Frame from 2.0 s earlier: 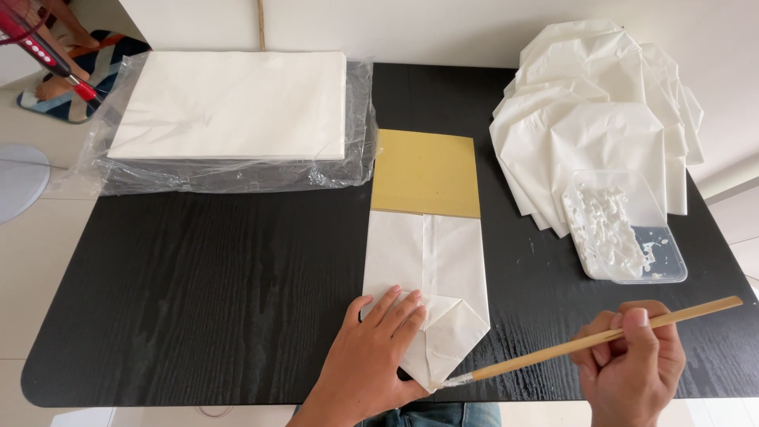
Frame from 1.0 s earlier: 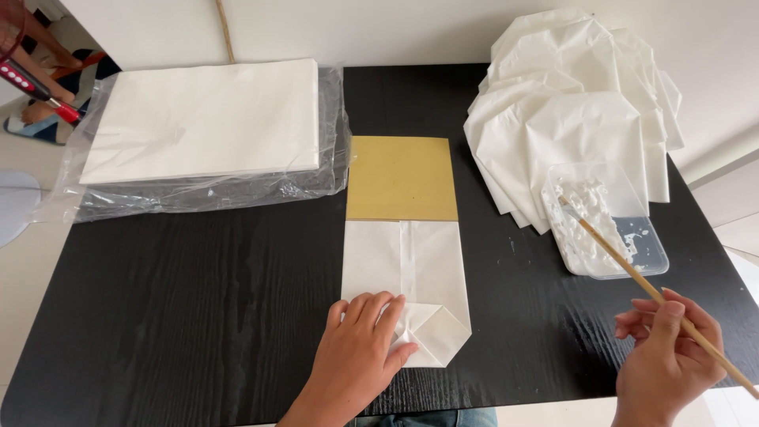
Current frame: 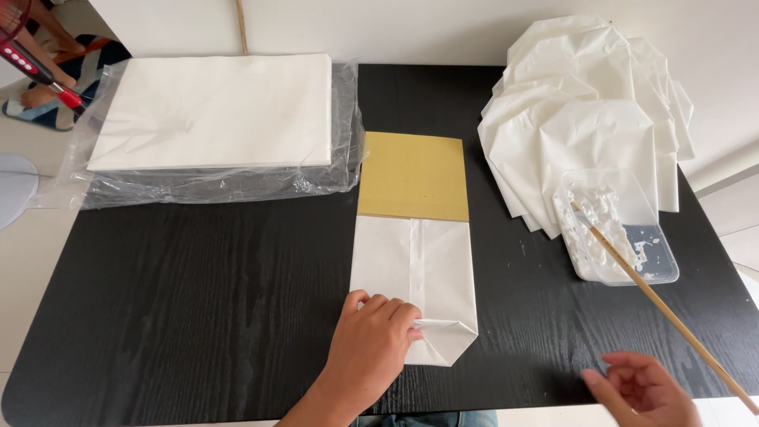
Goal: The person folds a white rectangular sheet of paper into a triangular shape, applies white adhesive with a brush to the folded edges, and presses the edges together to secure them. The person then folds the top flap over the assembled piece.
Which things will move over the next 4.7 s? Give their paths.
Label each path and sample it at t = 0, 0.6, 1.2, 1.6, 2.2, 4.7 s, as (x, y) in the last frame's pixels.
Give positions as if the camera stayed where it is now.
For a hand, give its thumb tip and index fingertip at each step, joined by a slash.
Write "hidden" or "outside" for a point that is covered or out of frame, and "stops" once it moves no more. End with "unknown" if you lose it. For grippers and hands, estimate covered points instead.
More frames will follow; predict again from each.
folded white paper bag: (415, 291) (411, 295) (407, 300) (407, 308) (405, 307) (364, 355)
yellow cardboard template: (413, 186) (413, 186) (414, 199) (412, 197) (414, 202) (401, 278)
left hand: (421, 330)/(412, 324) (413, 350)/(414, 331) (428, 408)/(417, 344) (445, 356)/(421, 306) (464, 378)/(444, 313) (374, 386)/(377, 381)
right hand: (583, 375)/(597, 365) (424, 378)/(422, 329) (413, 403)/(411, 358) (466, 259)/(460, 230) (402, 162)/(430, 148) (421, 184)/(451, 207)

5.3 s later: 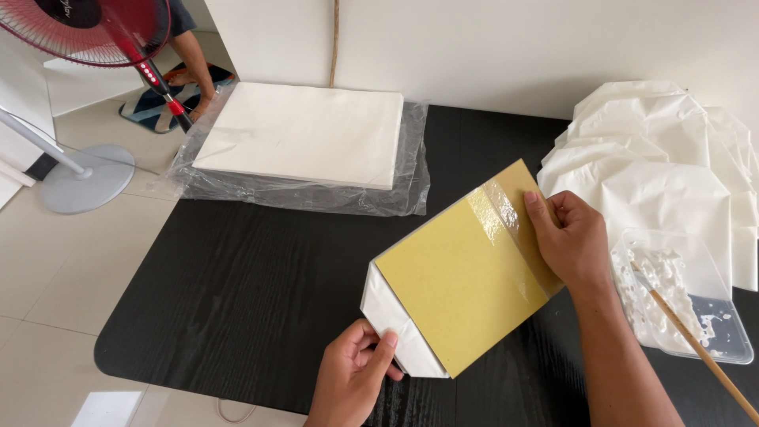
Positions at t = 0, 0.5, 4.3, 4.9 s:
folded white paper bag: (403, 332) (398, 348) (393, 339) (473, 351)
yellow cardboard template: (470, 267) (458, 279) (457, 290) (457, 290)
left hand: (394, 333)/(400, 341) (405, 358)/(407, 353) (299, 399)/(362, 386) (369, 388)/(401, 377)
right hand: (530, 195)/(549, 229) (518, 199)/(541, 234) (541, 324)/(486, 312) (516, 396)/(515, 374)

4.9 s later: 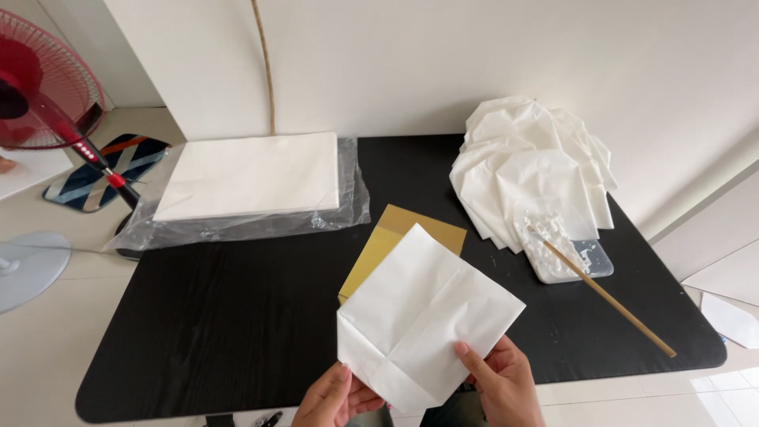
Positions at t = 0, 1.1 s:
folded white paper bag: (423, 318) (430, 249)
left hand: (345, 368)/(372, 357) (384, 268)/(380, 251)
right hand: (461, 342)/(460, 329) (468, 264)/(478, 253)

